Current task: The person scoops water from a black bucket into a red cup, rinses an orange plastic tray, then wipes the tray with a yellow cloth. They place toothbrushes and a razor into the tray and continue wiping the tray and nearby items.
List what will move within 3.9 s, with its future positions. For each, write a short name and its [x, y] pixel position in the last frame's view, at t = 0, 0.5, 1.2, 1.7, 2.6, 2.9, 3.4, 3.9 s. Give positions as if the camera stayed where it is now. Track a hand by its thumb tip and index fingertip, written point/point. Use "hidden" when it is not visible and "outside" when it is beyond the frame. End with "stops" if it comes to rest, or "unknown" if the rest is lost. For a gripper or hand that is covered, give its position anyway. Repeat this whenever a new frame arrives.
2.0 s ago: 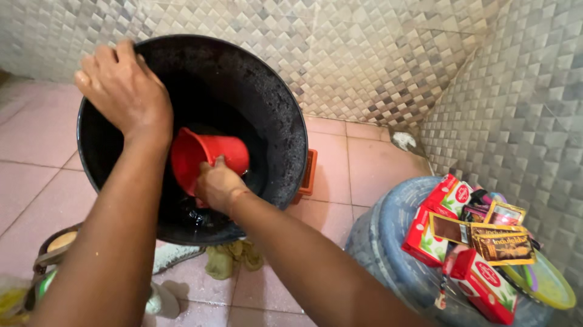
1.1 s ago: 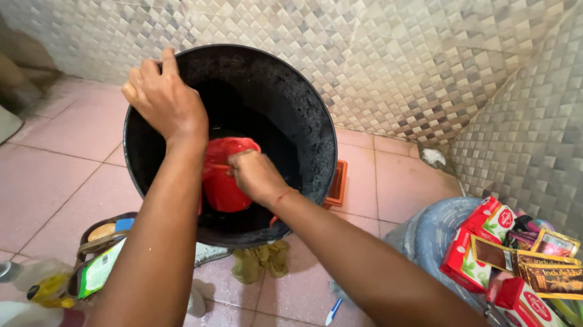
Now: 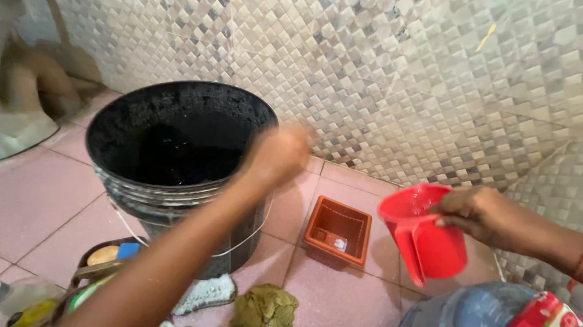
red plastic cup: [424, 233] [420, 229] [431, 225] [424, 232] [440, 225] [409, 223] [410, 225] [416, 236]
orange plastic tray: [337, 233] [330, 223] [331, 194] [341, 187] [339, 218] [335, 220] [346, 218] [338, 238]
left hand: [301, 145]/[304, 140] [330, 245]/[327, 231] [332, 217]/[331, 214] [316, 184]/[326, 185] [330, 245]/[331, 236] [355, 245]/[349, 230] [315, 223]/[321, 203] [336, 234]/[343, 221]
right hand: [435, 223]/[430, 211] [434, 240]/[442, 239] [445, 230]/[444, 226] [443, 246]/[445, 243] [443, 226]/[443, 228] [384, 222]/[387, 222] [402, 232]/[411, 223] [314, 251]/[314, 246]

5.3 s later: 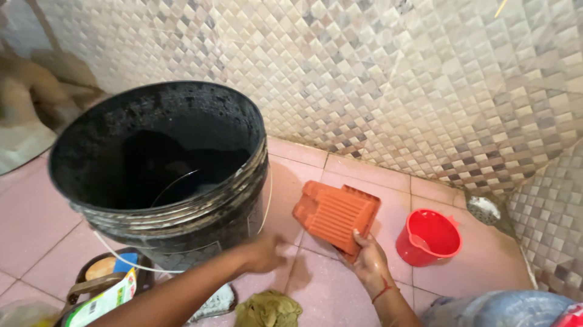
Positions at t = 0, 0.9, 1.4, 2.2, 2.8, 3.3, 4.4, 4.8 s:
black bucket: [166, 180] [166, 180] [185, 180] [200, 189] [210, 184] [240, 182] [232, 176] [238, 176]
red plastic cup: [428, 238] [428, 238] [415, 192] [199, 179] [193, 165] [235, 199] [258, 206] [248, 222]
orange plastic tray: [336, 216] [318, 253] stops
left hand: [284, 263]/[283, 243] [288, 232]/[293, 226] [79, 159]/[60, 163] [73, 150]/[75, 130] [89, 144]/[92, 126] [132, 134]/[135, 106] [141, 146]/[146, 97] [145, 149]/[151, 93]
right hand: [357, 230]/[353, 225] [394, 239]/[427, 226] [405, 204]/[413, 208] [220, 178]/[217, 180] [227, 171]/[222, 173] [262, 208]/[268, 209] [247, 234]/[250, 225] [246, 236]/[250, 237]

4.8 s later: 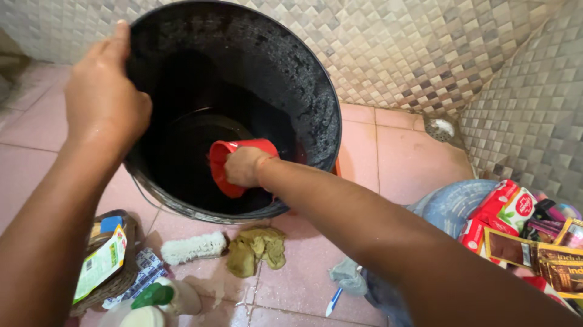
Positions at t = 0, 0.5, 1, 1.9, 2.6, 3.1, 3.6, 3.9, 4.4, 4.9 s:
black bucket: [228, 116] [218, 117] [185, 122] [177, 143] stops
red plastic cup: [241, 163] [208, 120] [338, 43] [312, 254] stops
yellow cloth: [256, 250] [256, 250] [256, 250] [263, 248] [305, 259] [302, 259] [306, 258] [312, 254] [312, 249] [312, 242]
left hand: [129, 92]/[122, 25] [97, 73]/[94, 19] [54, 85]/[46, 61] [250, 252]/[246, 241] [288, 291]/[283, 249] [249, 268]/[249, 234] [253, 279]/[246, 259] [295, 265]/[290, 257] [309, 259]/[303, 253] [277, 234]/[278, 228]
right hand: [240, 178]/[243, 179] [225, 131]/[221, 126] [356, 67]/[348, 64] [328, 287]/[319, 282] [314, 244]/[311, 236] [311, 263]/[304, 252] [321, 218]/[317, 221] [316, 229]/[313, 228] [307, 241]/[304, 240] [358, 198]/[344, 198]

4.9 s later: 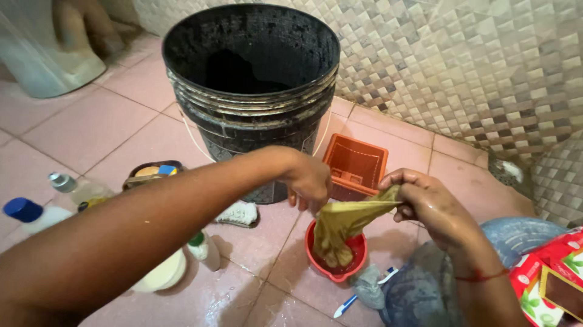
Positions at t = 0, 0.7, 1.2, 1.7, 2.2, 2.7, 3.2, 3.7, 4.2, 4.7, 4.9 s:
yellow cloth: [343, 225] [329, 234] [334, 209] [326, 251] [338, 242] [340, 236] [335, 249] [345, 236] [328, 252] [378, 192] [343, 232]
left hand: [312, 210]/[314, 207] [343, 267]/[337, 259] [338, 186]/[345, 163] [322, 237]/[314, 226] [321, 240]/[323, 236] [323, 233]/[327, 235] [309, 245]/[316, 242] [325, 244]/[329, 241] [321, 242]/[323, 239] stops
right hand: [399, 194]/[385, 191] [363, 228]/[364, 225] [358, 212]/[361, 209] [331, 260]/[328, 247] [344, 235]/[342, 229] [357, 233]/[351, 212] [338, 248]/[339, 244] [381, 217]/[370, 205] [336, 265]/[325, 254] [442, 131]/[415, 144] [377, 216]/[358, 208]

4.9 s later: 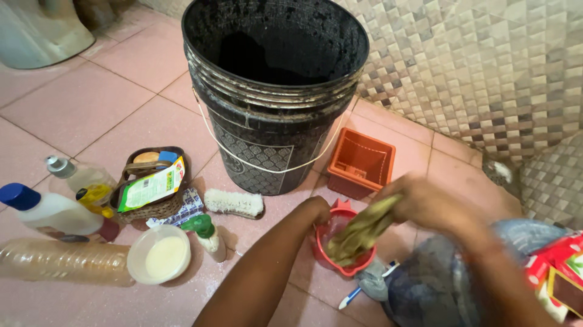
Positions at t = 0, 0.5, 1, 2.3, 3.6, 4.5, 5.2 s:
yellow cloth: [363, 231] [329, 245] [365, 205] [355, 227] [358, 240] [390, 216] [366, 216]
left hand: [328, 234]/[328, 230] [327, 239]/[327, 234] [353, 220]/[355, 217] [352, 193]/[364, 197] [367, 204]/[369, 195] [376, 161]/[431, 170] [369, 185]/[375, 179]
right hand: [396, 216]/[377, 207] [334, 248]/[330, 237] [408, 174]/[395, 187] [350, 220]/[342, 219] [343, 244]/[342, 240] [390, 208]/[373, 214] [360, 225]/[365, 225]

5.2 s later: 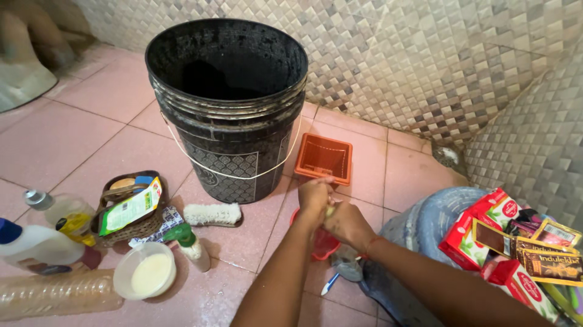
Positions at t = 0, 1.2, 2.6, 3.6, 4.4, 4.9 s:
red plastic cup: [318, 236] [315, 230] [255, 229] stops
orange plastic tray: [324, 161] [324, 161] [327, 159] [356, 162] [365, 147] [376, 148]
yellow cloth: [329, 212] [348, 200] [329, 172] [396, 170] [425, 136] [402, 125]
left hand: [328, 184]/[333, 178] [288, 220]/[289, 219] [284, 193]/[283, 194] [353, 151]/[341, 144] [368, 174]/[326, 110] [400, 172]/[352, 104]
right hand: [324, 220]/[328, 219] [370, 193]/[356, 200] [311, 172]/[308, 159] [397, 146]/[403, 134] [433, 109]/[439, 105] [400, 102]/[398, 92]

